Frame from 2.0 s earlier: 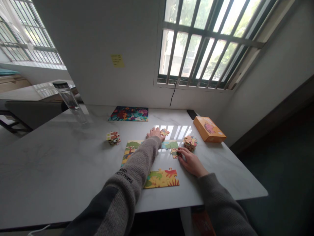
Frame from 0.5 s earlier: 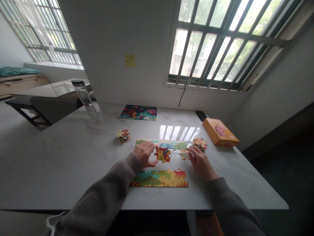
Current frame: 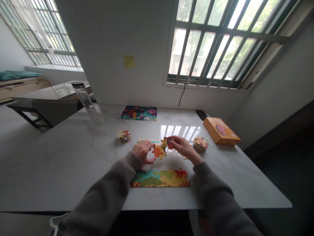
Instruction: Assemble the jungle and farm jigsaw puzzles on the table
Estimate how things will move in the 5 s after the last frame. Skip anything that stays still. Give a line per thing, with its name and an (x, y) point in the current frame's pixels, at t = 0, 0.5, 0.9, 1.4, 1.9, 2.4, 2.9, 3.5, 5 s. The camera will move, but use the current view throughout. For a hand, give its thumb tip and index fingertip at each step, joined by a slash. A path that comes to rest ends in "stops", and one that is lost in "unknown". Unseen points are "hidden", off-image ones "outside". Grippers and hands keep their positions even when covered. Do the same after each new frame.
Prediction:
orange and yellow corner puzzle piece: (159, 151) (162, 154) (162, 150) (160, 149) (158, 148) (171, 152) (193, 176) (194, 180) hidden
yellow and red edge puzzle piece: (167, 143) (170, 142) (170, 142) (170, 142) (170, 142) (170, 142) (170, 142) (170, 142) (160, 151)
left hand: (153, 157)/(154, 148) (155, 159)/(156, 150) (152, 148)/(157, 144) (157, 157)/(156, 144) (155, 155)/(156, 143) (156, 155)/(159, 144) (157, 157)/(159, 156) (158, 159)/(160, 157) (158, 155)/(156, 145)
right hand: (169, 141)/(166, 140) (174, 139)/(172, 135) (164, 151)/(162, 139) (164, 149)/(162, 142) (166, 153)/(163, 142) (175, 159)/(172, 150) (202, 184)/(193, 177) (200, 188)/(193, 183) (164, 145)/(168, 147)

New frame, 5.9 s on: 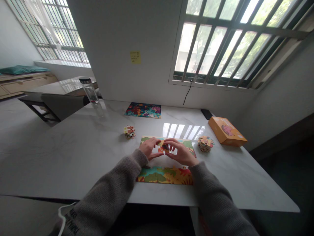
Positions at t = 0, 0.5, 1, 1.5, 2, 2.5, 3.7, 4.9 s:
yellow and red edge puzzle piece: (163, 147) (190, 156) (192, 163) (192, 162) (192, 161) (192, 161) hidden hidden
partly assembled colorful jigsaw puzzle: (166, 159) (166, 159) (166, 159) (166, 159) (166, 159) (166, 159) (163, 153) (163, 151)
left hand: (164, 154)/(161, 143) (162, 152)/(165, 144) (161, 153)/(164, 148) (161, 153)/(165, 150) (186, 173)/(190, 165) (177, 179)/(180, 160) (145, 173)/(146, 154) (144, 135)/(146, 131)
right hand: (166, 153)/(162, 145) (195, 163)/(190, 155) (198, 170)/(193, 163) (198, 169)/(193, 163) (198, 168)/(193, 163) (198, 169)/(193, 160) (178, 174)/(177, 154) (178, 160)/(176, 148)

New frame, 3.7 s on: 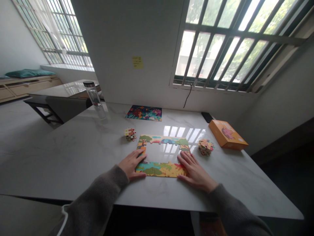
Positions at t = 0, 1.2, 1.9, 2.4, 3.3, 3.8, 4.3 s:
small stack of puzzle pieces: (206, 145) (206, 145) (203, 143) (204, 143) (160, 145) stops
left hand: (145, 175)/(146, 156) (144, 138)/(146, 134) (149, 145)/(153, 145) (149, 145)/(153, 145) (163, 147)/(166, 144) (157, 152)/(162, 141) (160, 148)/(161, 141)
right hand: (179, 177)/(177, 156) (178, 163)/(176, 150) (200, 144)/(205, 137) (202, 145)/(203, 137) (160, 156)/(159, 137) (165, 150)/(161, 143) (165, 148)/(162, 141)

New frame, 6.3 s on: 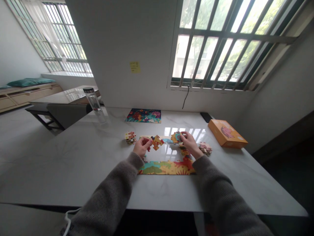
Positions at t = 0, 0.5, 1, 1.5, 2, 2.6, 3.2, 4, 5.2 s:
orange patterned puzzle piece: (156, 142) (157, 142) (155, 141) (158, 147) (156, 144) (153, 145) (148, 147) stops
left hand: (154, 140)/(150, 142) (154, 140)/(150, 142) (153, 139)/(150, 142) (157, 144)/(155, 142) (153, 141)/(151, 142) (139, 146)/(143, 146) (143, 150)/(145, 147) (144, 151)/(148, 147) (140, 143)/(143, 141)
right hand: (180, 135)/(180, 133) (180, 131)/(179, 131) (163, 141)/(161, 135) (164, 144)/(161, 141) (162, 151)/(159, 143) (157, 150)/(155, 143) (154, 150)/(151, 147) (154, 150)/(152, 148) (176, 137)/(178, 133)

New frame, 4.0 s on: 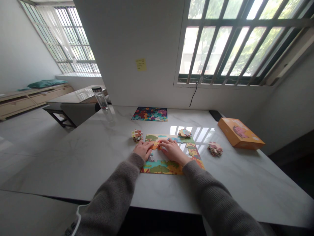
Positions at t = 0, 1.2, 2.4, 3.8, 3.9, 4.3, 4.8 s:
teal and orange puzzle piece: (184, 131) (183, 132) (159, 144) (160, 152) (160, 152) (160, 153) (156, 156)
left hand: (151, 150)/(154, 145) (147, 141)/(150, 139) (158, 146)/(157, 141) (158, 147)/(160, 144) (158, 147)/(160, 144) (147, 144)/(150, 142) (147, 152)/(152, 153)
right hand: (161, 149)/(159, 147) (184, 136)/(185, 132) (162, 150)/(157, 139) (163, 157)/(159, 149) (164, 157)/(159, 150) (164, 157)/(162, 152) (161, 160)/(159, 156)

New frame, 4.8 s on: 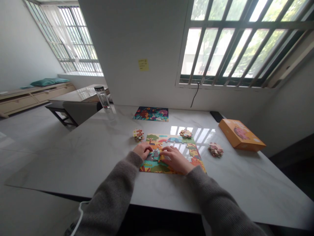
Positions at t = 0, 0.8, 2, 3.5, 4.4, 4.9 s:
left hand: (148, 151)/(153, 152) (160, 151)/(160, 143) (146, 155)/(152, 154) (152, 157)/(156, 153) (152, 157)/(155, 153) (153, 159)/(156, 155)
right hand: (162, 159)/(160, 156) (167, 150)/(161, 146) (161, 159)/(158, 155) (160, 159)/(157, 154) (160, 160)/(156, 156) (163, 158)/(159, 156)

